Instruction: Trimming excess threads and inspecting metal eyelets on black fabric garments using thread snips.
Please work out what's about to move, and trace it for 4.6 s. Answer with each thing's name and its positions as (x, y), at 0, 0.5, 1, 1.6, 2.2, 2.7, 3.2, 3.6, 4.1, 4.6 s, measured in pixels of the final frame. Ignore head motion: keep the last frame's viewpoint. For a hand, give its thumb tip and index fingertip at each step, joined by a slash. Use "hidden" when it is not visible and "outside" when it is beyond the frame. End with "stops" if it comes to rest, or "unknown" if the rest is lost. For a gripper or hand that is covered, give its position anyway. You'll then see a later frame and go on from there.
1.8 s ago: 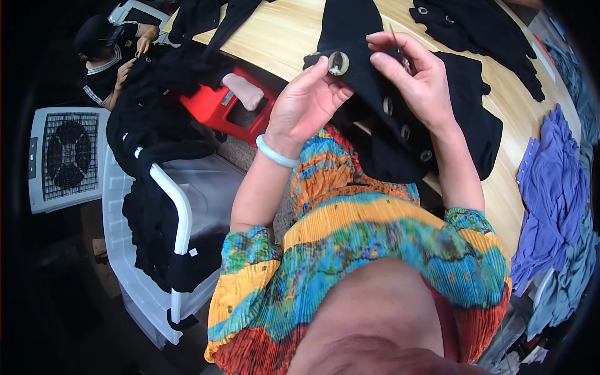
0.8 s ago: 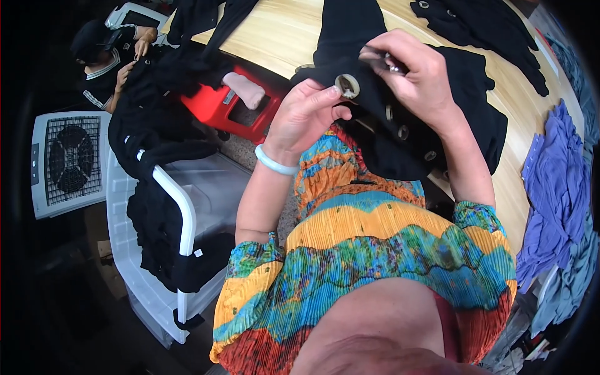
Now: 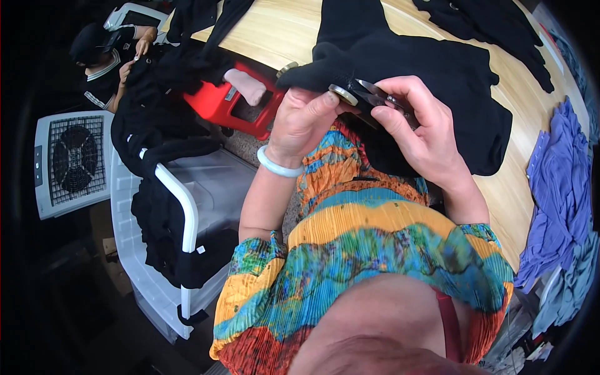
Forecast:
black buttoned cardigan: (408, 79) (408, 78) (410, 79) (411, 78) (412, 77) (422, 85) (401, 86) (446, 87) (444, 78) (429, 82)
metal thread snips: (384, 97) (375, 94) (375, 91) (372, 90) (386, 82) (354, 64) (385, 36) (381, 47) (377, 24) (363, 15)
left hand: (330, 91)/(341, 71) (333, 89)/(344, 73) (326, 83)/(338, 66) (328, 89)/(339, 73) (320, 79)/(337, 65) (321, 61)/(324, 64) (319, 50)/(335, 45) (324, 44)/(343, 29) (336, 23)/(347, 15) (321, 26)/(340, 14)
right hand: (375, 113)/(382, 92) (367, 103)/(372, 89) (371, 103)/(378, 87) (366, 101)/(371, 85) (367, 87)/(374, 58) (363, 64)/(354, 52) (371, 41)/(377, 34) (367, 54)/(368, 29) (376, 27)/(371, 13) (361, 19)/(356, 5)

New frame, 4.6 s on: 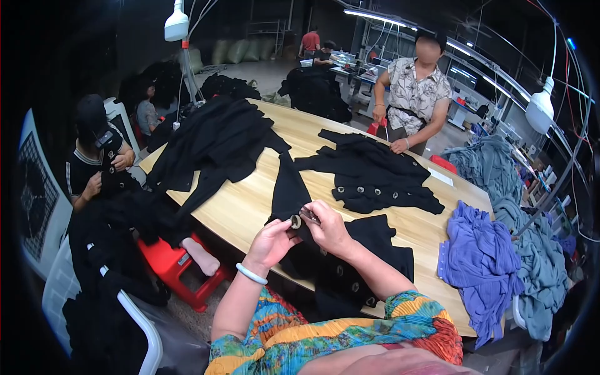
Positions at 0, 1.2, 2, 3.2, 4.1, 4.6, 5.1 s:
black buttoned cardigan: (347, 248) (340, 250) (341, 248) (331, 247) (335, 246) stops
metal thread snips: (309, 216) (306, 224) (307, 221) (318, 240) (311, 242) stops
left hand: (285, 221)/(295, 214) (285, 226)/(284, 227) (285, 227)/(286, 226) (282, 232)/(292, 221) (287, 239)/(294, 232) (283, 236)/(290, 228) (284, 235)/(292, 223)
right hand: (308, 218)/(306, 210) (301, 225)/(301, 217) (300, 220)/(303, 217) (311, 247)/(318, 232) (308, 247)/(311, 238) stops

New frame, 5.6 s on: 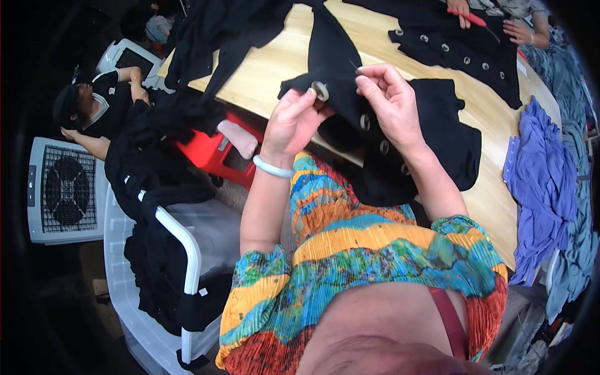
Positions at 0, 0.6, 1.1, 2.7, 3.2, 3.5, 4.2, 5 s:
black buttoned cardigan: (389, 129) (386, 140) (384, 105) (393, 143) (389, 140) (394, 135) (393, 134) (391, 140)
metal thread snips: (367, 81) (373, 93) (420, 43) (381, 111) (414, 101) (387, 128) (377, 126) (405, 95)
left hand: (309, 92)/(321, 77) (303, 78)/(319, 71) outside (348, 97)/(351, 98) (336, 110)/(351, 101) (331, 113)/(346, 101) (338, 119)/(347, 96) (326, 111)/(340, 92)
right hand: (357, 81)/(359, 73) (363, 100)/(355, 87) (393, 44)/(388, 38) (381, 112)/(375, 103) (392, 99)/(398, 88) (378, 136)/(383, 117) (368, 136)/(374, 122) (392, 100)/(396, 82)

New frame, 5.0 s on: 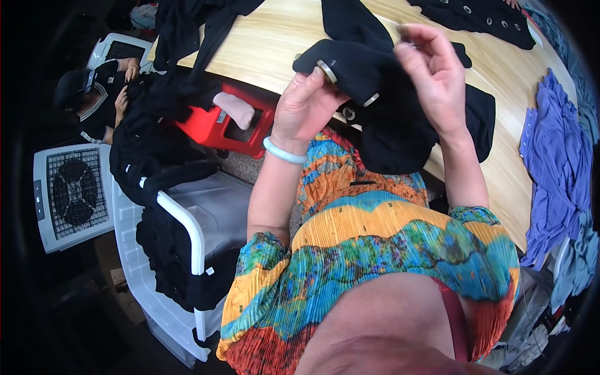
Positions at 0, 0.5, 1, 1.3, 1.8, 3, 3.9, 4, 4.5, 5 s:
black buttoned cardigan: (398, 98) (403, 103) (402, 90) (400, 93) (404, 106) (412, 92) (410, 92) (410, 92) (409, 96) (409, 100)
metal thread snips: (412, 45) (398, 67) (415, 36) (420, 39) (381, 78) (392, 95) (384, 87) (381, 87) (387, 79) (426, 56)
left hand: (316, 66)/(333, 44) (285, 22)/(314, 12) (324, 39)/(353, 36) (318, 50)/(343, 38) (332, 53)/(344, 47) (337, 76)/(345, 48) unknown
right hand: (397, 50)/(400, 30) (368, 74)/(361, 54) (387, 45)/(384, 42) (390, 42)/(389, 20) (371, 71)/(364, 51) (384, 105)/(390, 86) (374, 94)/(381, 78) (372, 95)/(379, 81) (367, 81)/(374, 53) (396, 61)/(402, 26)

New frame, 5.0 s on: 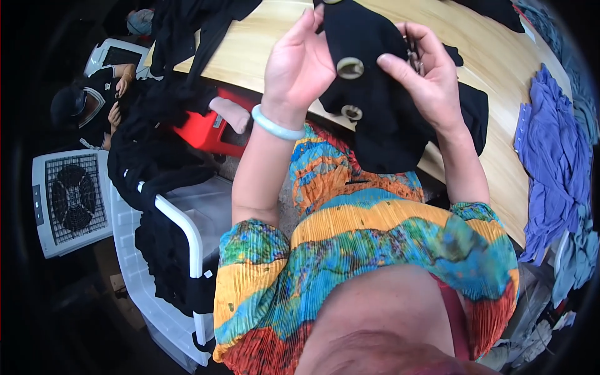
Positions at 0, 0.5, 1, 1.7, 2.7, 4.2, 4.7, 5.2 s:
metal thread snips: (413, 54) (421, 42) (397, 74) (442, 64) (387, 87) (402, 69) (403, 74) (373, 97)
left hand: (301, 10)/(332, 3) (346, 62)/(363, 59) (349, 60)/(365, 55) (349, 74)/(359, 45) (348, 84)/(348, 52) (325, 47)/(352, 47) (314, 68)/(337, 54) (327, 69)/(343, 65)
right hand: (383, 60)/(389, 27) (395, 48)/(396, 21) (379, 72)/(376, 50) (428, 67)/(435, 41) (380, 99)/(386, 85) (379, 73)/(380, 48) (369, 85)/(371, 51) (368, 84)/(356, 68)

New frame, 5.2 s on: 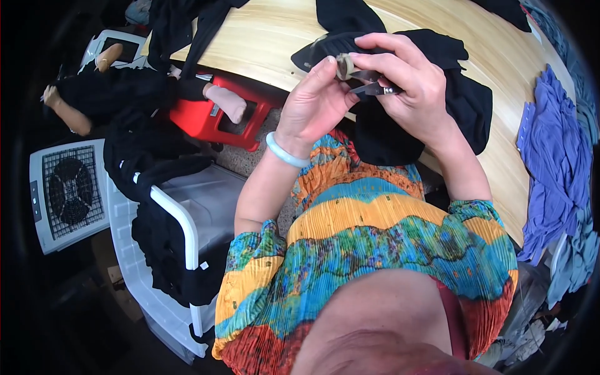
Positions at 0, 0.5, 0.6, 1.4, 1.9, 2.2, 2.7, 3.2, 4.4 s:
black buttoned cardigan: (403, 94) (404, 96) (404, 94) (405, 88) (409, 81) (410, 81) (407, 80) (402, 82) (397, 89)
metal thread snips: (377, 87) (399, 70) (428, 60) (458, 62) (398, 97) (396, 94) (392, 90) (403, 73) (407, 44)
left hand: (328, 57)/(345, 53) (336, 74)/(352, 60) (335, 76)/(349, 58) (338, 69)/(353, 67) (335, 81)/(350, 61) (338, 86)/(351, 67) (343, 86)/(351, 67) (333, 82)/(343, 66) (383, 25)/(393, 26)
right hand: (372, 73)/(359, 56) (394, 62)/(386, 49) (400, 46)/(402, 38) (423, 56)/(433, 30) (391, 107)/(395, 88) unknown

